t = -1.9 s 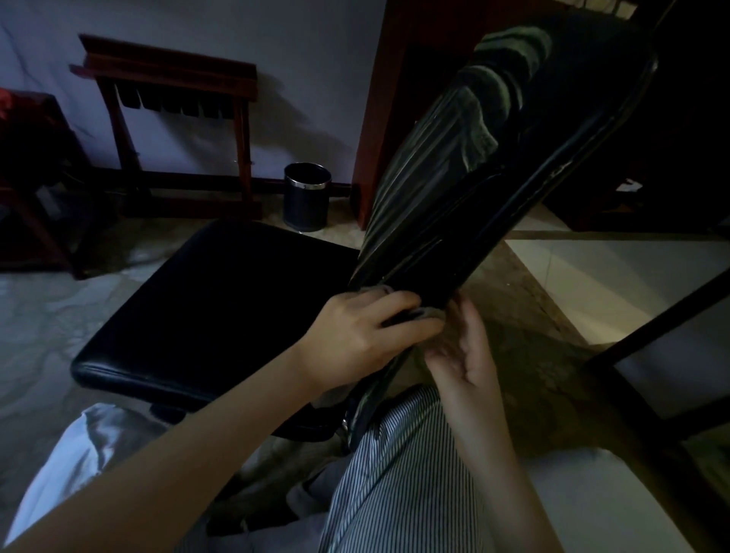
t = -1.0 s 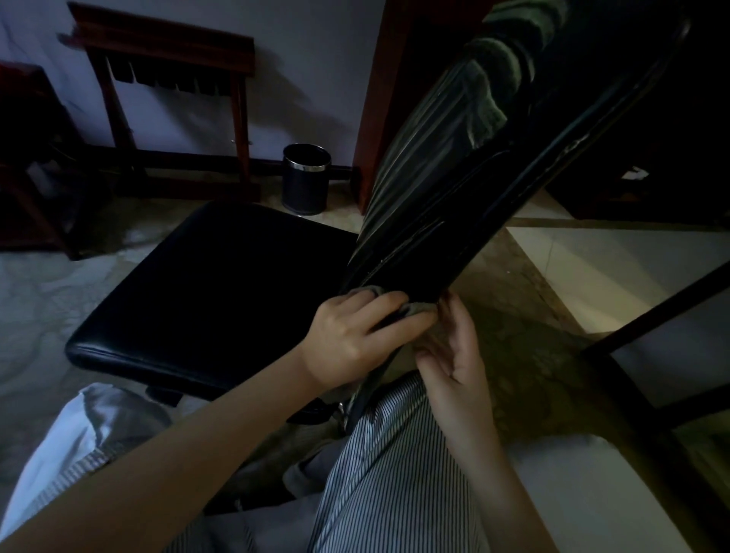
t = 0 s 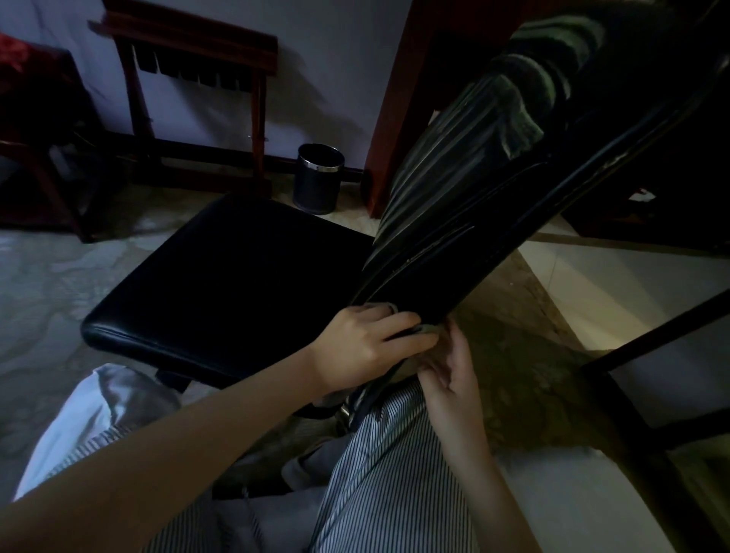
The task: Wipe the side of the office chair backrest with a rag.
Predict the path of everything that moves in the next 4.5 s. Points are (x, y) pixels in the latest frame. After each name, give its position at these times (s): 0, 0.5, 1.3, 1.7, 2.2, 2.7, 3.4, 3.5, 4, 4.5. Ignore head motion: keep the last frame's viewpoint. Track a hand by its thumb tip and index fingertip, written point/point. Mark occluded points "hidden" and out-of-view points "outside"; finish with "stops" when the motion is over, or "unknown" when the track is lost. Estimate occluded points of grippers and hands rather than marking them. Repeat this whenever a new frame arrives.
gray rag: (394, 322) (350, 367) (381, 390) (351, 398) (376, 413) (313, 434) (326, 421) (324, 431) (319, 436) (326, 427)
left hand: (415, 335)/(433, 330) (359, 346)/(365, 328) (377, 366)/(377, 351) (329, 351)/(334, 340) (359, 364)/(362, 350) (299, 396)/(307, 391) (322, 403)/(324, 388) (318, 407)/(321, 395) (310, 420)/(318, 420) (321, 399)/(331, 392)
right hand: (419, 362)/(438, 313) (440, 373)/(441, 330) (435, 333)/(402, 308) (431, 326)/(404, 308) (403, 331)/(380, 318) (383, 380)/(343, 358) (374, 381)/(347, 363) (378, 382)/(348, 362) (368, 389)/(348, 373) (356, 390)/(340, 372)

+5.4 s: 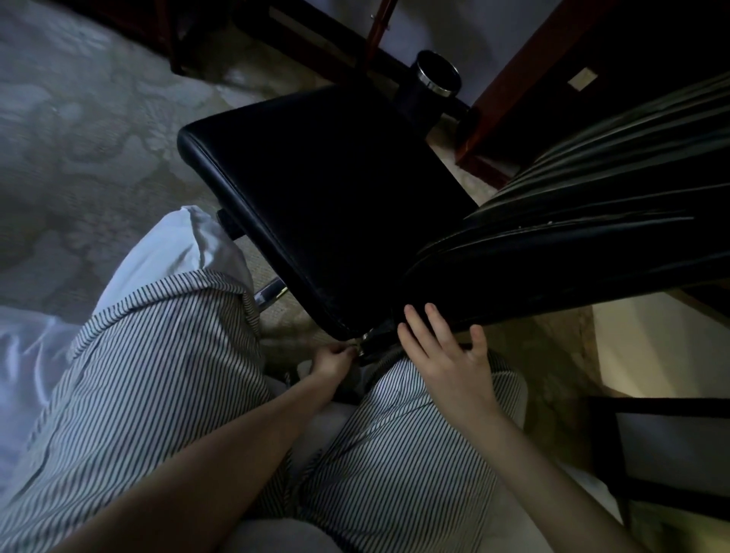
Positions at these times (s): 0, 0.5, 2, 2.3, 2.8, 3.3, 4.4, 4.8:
gray rag: (351, 363) (357, 363) (384, 343) (398, 334) (449, 331) (593, 283) outside outside
black office chair: (463, 226) (463, 226) (463, 226) (463, 226) (463, 226) (463, 226) (528, 217) (528, 211)
left hand: (353, 347)/(354, 349) (357, 341)/(364, 344) (407, 306)/(414, 322) (400, 317)/(407, 319) (464, 286)/(477, 293) (659, 225)/(680, 233) outside outside
right hand: (446, 345)/(422, 315) (446, 344)/(424, 318) (436, 341)/(422, 306) (446, 342)/(430, 310) (491, 325)/(480, 295) (673, 308)/(704, 243) outside outside

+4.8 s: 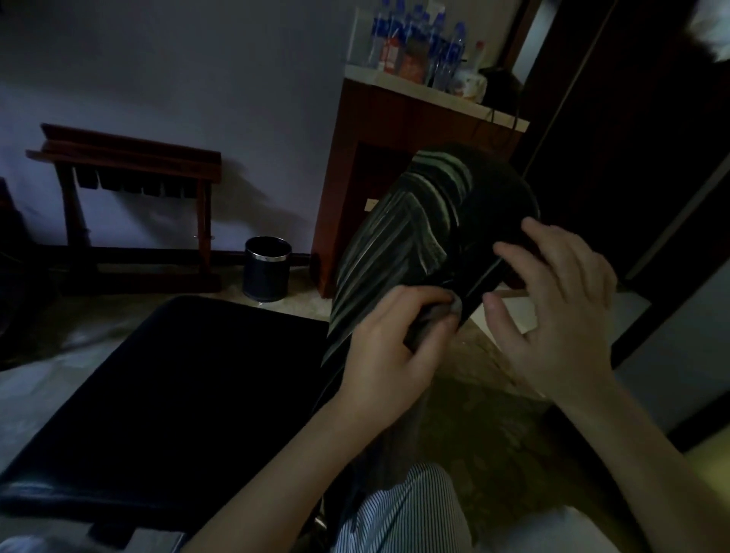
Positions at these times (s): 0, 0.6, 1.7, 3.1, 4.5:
gray rag: (433, 322) (439, 292) (443, 264) (423, 268) (379, 346)
black office chair: (351, 336) (353, 334) (356, 330) (363, 319) (355, 320)
left hand: (450, 315)/(450, 291) (447, 288)/(452, 252) (455, 245)/(455, 231) (431, 220)/(429, 214) (375, 292)/(374, 289)
right hand: (491, 284)/(504, 238) (450, 313)/(461, 262) (464, 305)/(471, 257) (469, 276)/(476, 246) (468, 264)/(457, 255)

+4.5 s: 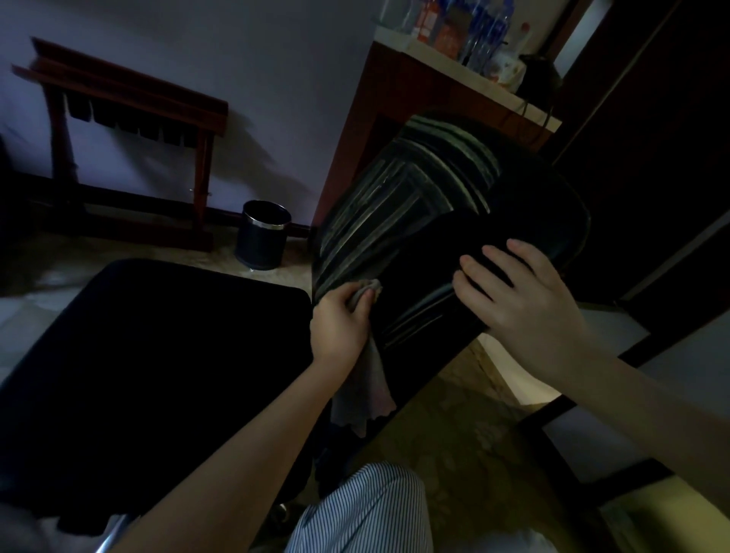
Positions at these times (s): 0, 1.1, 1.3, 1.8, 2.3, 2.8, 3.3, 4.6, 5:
gray rag: (365, 348) (359, 349) (352, 364) (408, 307) (342, 351) (336, 377) (359, 338) (352, 351) (303, 347)
left hand: (370, 288)/(369, 284) (361, 285)/(362, 280) (349, 306)/(351, 305) (419, 249)/(419, 241) (347, 290)/(347, 289) (334, 330)/(336, 331) (371, 283)/(372, 279) (363, 284)/(361, 283) (323, 297)/(312, 295)
right hand: (483, 274)/(472, 263) (453, 296)/(434, 289) (453, 293)/(433, 287) (451, 292)/(435, 290) (449, 289)/(432, 284) (441, 322)/(404, 286) (437, 349)/(399, 305) (440, 342)/(395, 297) (437, 347)/(393, 301)

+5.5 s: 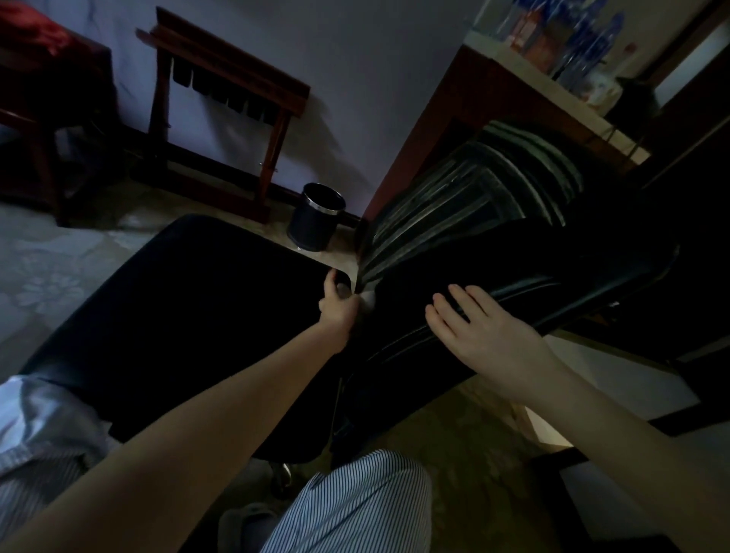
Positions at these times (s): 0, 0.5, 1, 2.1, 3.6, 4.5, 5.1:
gray rag: (357, 299) (380, 288) (364, 284) (364, 293) (341, 339) (343, 317) (336, 368)
black office chair: (380, 294) (379, 290) (367, 289) (357, 286) (328, 304) (329, 297) (325, 298)
left hand: (365, 296)/(346, 274) (398, 289)/(399, 284) (385, 281)/(386, 276) (384, 293)/(376, 280) (349, 333)/(358, 335) (350, 305)/(363, 318) (342, 365)/(352, 370)
right hand: (493, 366)/(453, 309) (429, 364)/(385, 319) (436, 371)/(403, 323) (441, 373)/(407, 329) (387, 397)/(378, 337) (376, 384)/(376, 338) (376, 381)/(367, 330)

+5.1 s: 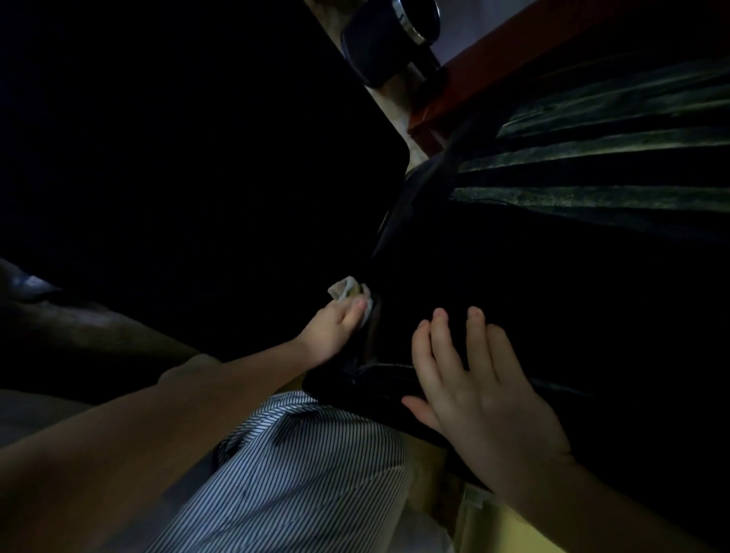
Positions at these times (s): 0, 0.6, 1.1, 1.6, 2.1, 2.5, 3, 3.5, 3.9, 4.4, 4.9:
gray rag: (351, 296) (329, 343) (351, 348) (339, 329) (439, 314) outside outside outside outside outside outside
black office chair: (397, 222) (393, 227) (399, 224) (416, 240) (491, 283) (582, 354) (668, 412) outside outside outside (726, 373)
left hand: (363, 301)/(370, 306) (335, 321)/(349, 335) (349, 311)/(360, 325) (349, 324)/(356, 322) (480, 323)/(472, 318) outside outside outside outside outside outside
right hand: (417, 389)/(444, 318) (416, 389)/(448, 314) (411, 400)/(444, 323) (458, 419)/(476, 345) (547, 461)/(598, 388) outside outside outside outside outside outside

